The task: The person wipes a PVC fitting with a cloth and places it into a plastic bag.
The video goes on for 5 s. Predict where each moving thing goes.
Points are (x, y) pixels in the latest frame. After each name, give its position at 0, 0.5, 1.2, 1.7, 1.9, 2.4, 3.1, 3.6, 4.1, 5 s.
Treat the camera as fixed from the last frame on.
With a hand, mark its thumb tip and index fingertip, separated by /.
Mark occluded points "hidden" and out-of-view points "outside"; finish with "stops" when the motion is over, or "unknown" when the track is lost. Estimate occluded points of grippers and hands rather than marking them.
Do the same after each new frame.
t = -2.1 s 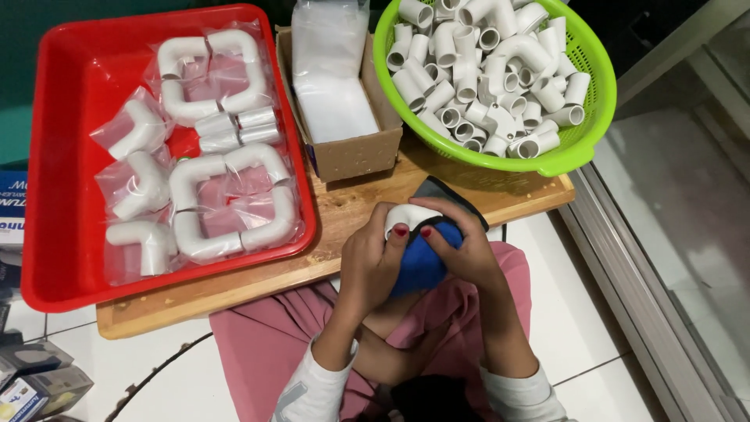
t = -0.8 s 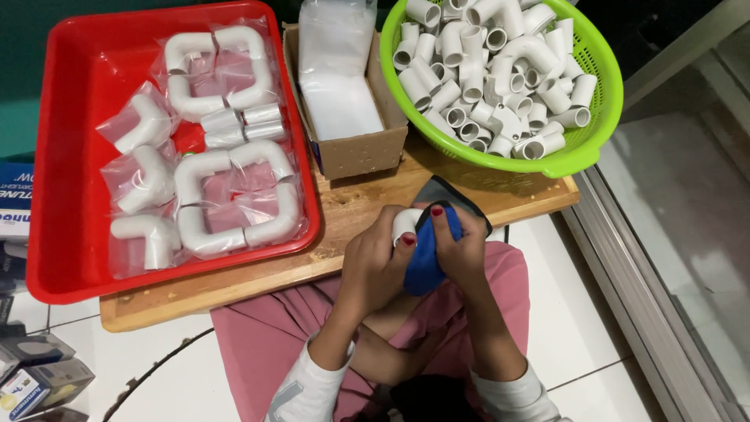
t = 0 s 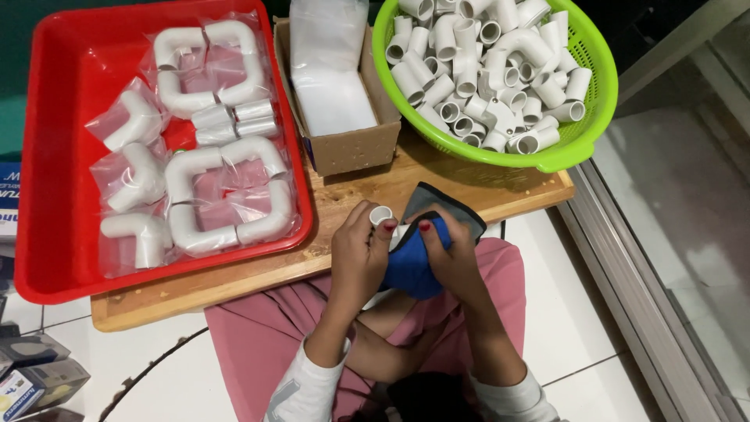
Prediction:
white PVC elbow fitting: (390, 227) (394, 234) (398, 237) (398, 238) (395, 238) (387, 198) (389, 202) (387, 207) (387, 205) (387, 214)
blue and grey cloth: (424, 246) (423, 246) (420, 257) (418, 257) (417, 258) (404, 246) (412, 246) (413, 245) (410, 249) (410, 254)
left hand: (398, 217)/(391, 228) (390, 210)/(393, 234) (390, 209)/(390, 231) (393, 211)/(389, 232) (392, 210)/(390, 234) (371, 203)/(376, 201) (377, 201)/(382, 210) (372, 199)/(381, 212) (372, 200)/(378, 210) (362, 194)/(378, 209)
right hand: (423, 219)/(407, 226) (434, 227)/(411, 228) (417, 244)/(408, 223) (418, 242)/(409, 228) (419, 239)/(410, 227) (376, 213)/(383, 166) (396, 206)/(398, 175) (401, 199)/(389, 172) (382, 217)/(391, 190) (402, 221)/(391, 180)

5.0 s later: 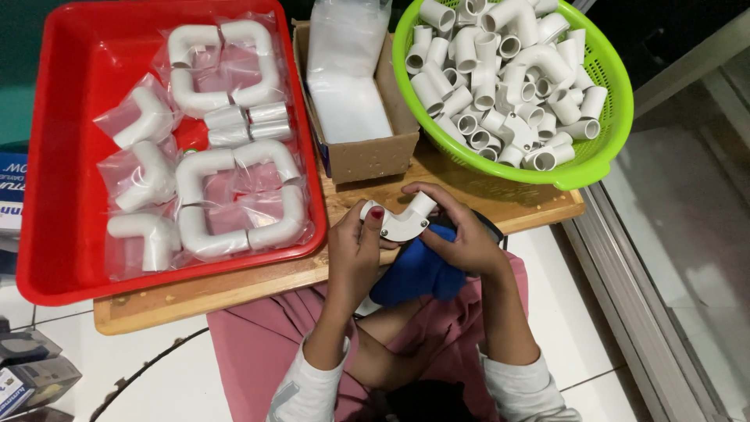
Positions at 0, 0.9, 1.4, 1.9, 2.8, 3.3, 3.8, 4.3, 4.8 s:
white PVC elbow fitting: (401, 224) (405, 219) (409, 229) (405, 233) (407, 225) (414, 206) (411, 217) stops
blue and grey cloth: (422, 265) (421, 262) (423, 259) (423, 270) (427, 262) (433, 263) (436, 259) (432, 257) (427, 265)
left hand: (377, 203)/(391, 219) (387, 204)/(398, 213) (396, 219)/(405, 224) (379, 207)/(401, 225) (389, 219)/(403, 216) (400, 226)/(404, 211) (418, 239)/(414, 200) (415, 243)/(415, 199) (406, 239)/(409, 204)
right hand: (414, 231)/(406, 190) (405, 238)/(413, 212) (385, 250)/(414, 240) (421, 250)/(406, 234) (416, 233)/(406, 206) (412, 213)/(410, 184) (421, 194)/(428, 191) (425, 205)/(425, 197) (453, 241)/(443, 192)

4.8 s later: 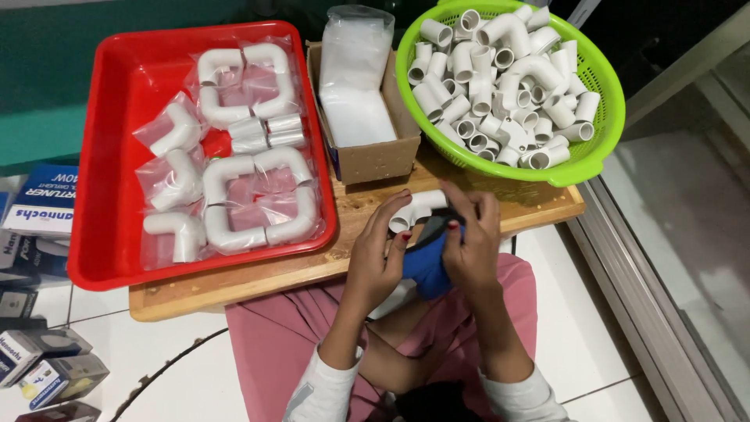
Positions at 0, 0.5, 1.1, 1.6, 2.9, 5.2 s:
white PVC elbow fitting: (415, 206) (403, 208) (401, 220) stops
blue and grey cloth: (430, 256) (510, 240) (457, 148) (453, 136) (462, 133) (462, 133)
clear plastic bag: hidden hidden hidden hidden (372, 25) outside
left hand: (408, 225)/(411, 194) (410, 240)/(408, 205) (412, 241)/(404, 204) (421, 245)/(410, 207) (352, 11)/(355, 11) outside
right hand: (452, 226)/(442, 184) (610, 237)/(584, 205) (468, 107)/(492, 54) (436, 146)/(452, 92) (402, 11)/outside unknown

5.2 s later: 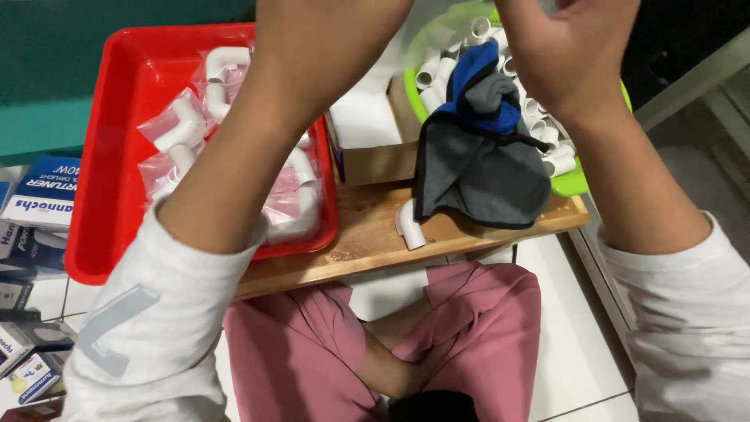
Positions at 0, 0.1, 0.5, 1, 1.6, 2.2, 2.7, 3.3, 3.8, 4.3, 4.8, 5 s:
white PVC elbow fitting: (409, 223) (409, 223) (409, 223) (409, 223) (409, 223) (409, 223) (409, 223) (409, 223) (409, 223) (415, 229) (414, 201) (401, 219)
clear plastic bag: (451, 29) (441, 72) (391, 264) (394, 247) (393, 245) (389, 254) (386, 262) (416, 260) (392, 254) (384, 263) stops
left hand: outside (410, 4)/(395, 5) (379, 169)/(377, 123) (375, 208)/(381, 188) (382, 208)/(383, 192) (386, 221)/(395, 213) (390, 233)/(388, 235) (390, 229)/(389, 233) (385, 225)/(388, 227) (385, 230)/(388, 235) stops

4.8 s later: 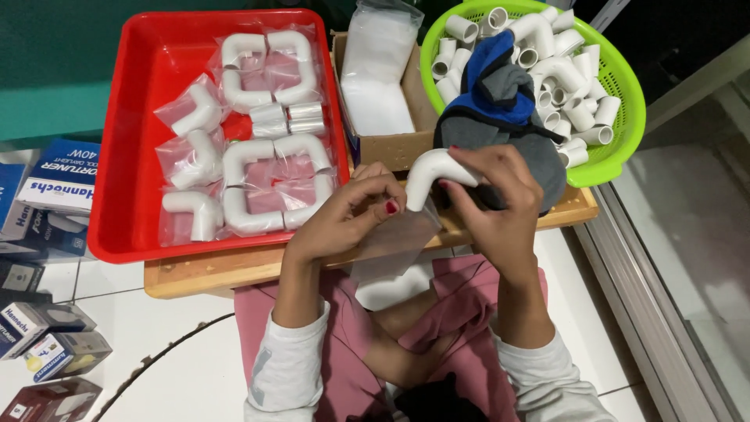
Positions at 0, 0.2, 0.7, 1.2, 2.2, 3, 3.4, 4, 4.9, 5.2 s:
white PVC elbow fitting: (435, 168) (422, 188) (459, 148) (440, 159) (423, 212) (414, 271) (437, 259) (408, 204) (443, 217) (440, 229)
clear plastic bag: (396, 240) (392, 239) (394, 239) (397, 245) (411, 277) (438, 229) (484, 214) (464, 212) (451, 233) (467, 253)
left hand: (399, 207)/(403, 213) (399, 207)/(402, 213) (402, 218)/(408, 222) (405, 224)/(410, 228) (401, 227)/(409, 231) (435, 265)/(426, 174) (439, 278)/(441, 237) (388, 204)/(393, 178) (432, 222)/(390, 159) (424, 214)/(383, 159)
right hand: (445, 178)/(453, 149) (435, 198)/(430, 173) (482, 164)/(496, 146) (465, 173)/(469, 140) (421, 220)/(429, 179) (451, 223)/(459, 230) (534, 188)/(521, 189) (575, 211)/(553, 210) (472, 270)/(485, 230) (504, 280)/(481, 265)

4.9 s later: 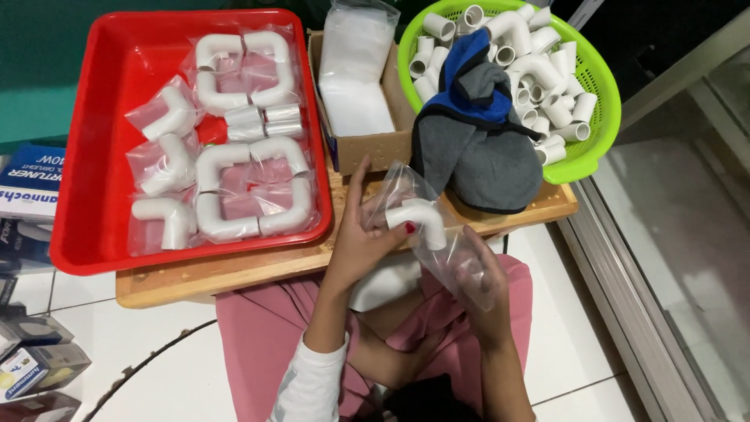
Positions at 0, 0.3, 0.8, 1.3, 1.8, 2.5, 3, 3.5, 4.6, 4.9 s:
white PVC elbow fitting: (421, 217) (419, 229) (439, 269) (421, 267) (410, 258) (415, 257) (397, 257) (430, 255) (408, 259) (408, 260)
clear plastic bag: (431, 232) (448, 252) (463, 245) (436, 227) (427, 214) (427, 225) (409, 218) (424, 220) (409, 233) (409, 234)
left hand: (411, 221)/(368, 157) (403, 214)/(360, 157) (437, 287)/(437, 201) (431, 255)/(424, 233) (419, 242)/(404, 247) (409, 243)/(402, 235) (386, 192)/(379, 194) (408, 198)/(399, 186) (396, 197)/(400, 191) (389, 205)/(408, 212)
right hand: (452, 269)/(466, 228) (486, 278)/(462, 263) (491, 243)/(463, 238) (460, 228)/(455, 222) (465, 212)/(474, 151) (479, 221)/(483, 210) (430, 206)/(443, 158) (450, 182)/(450, 185) (437, 202)/(428, 201) (448, 202)/(432, 209)

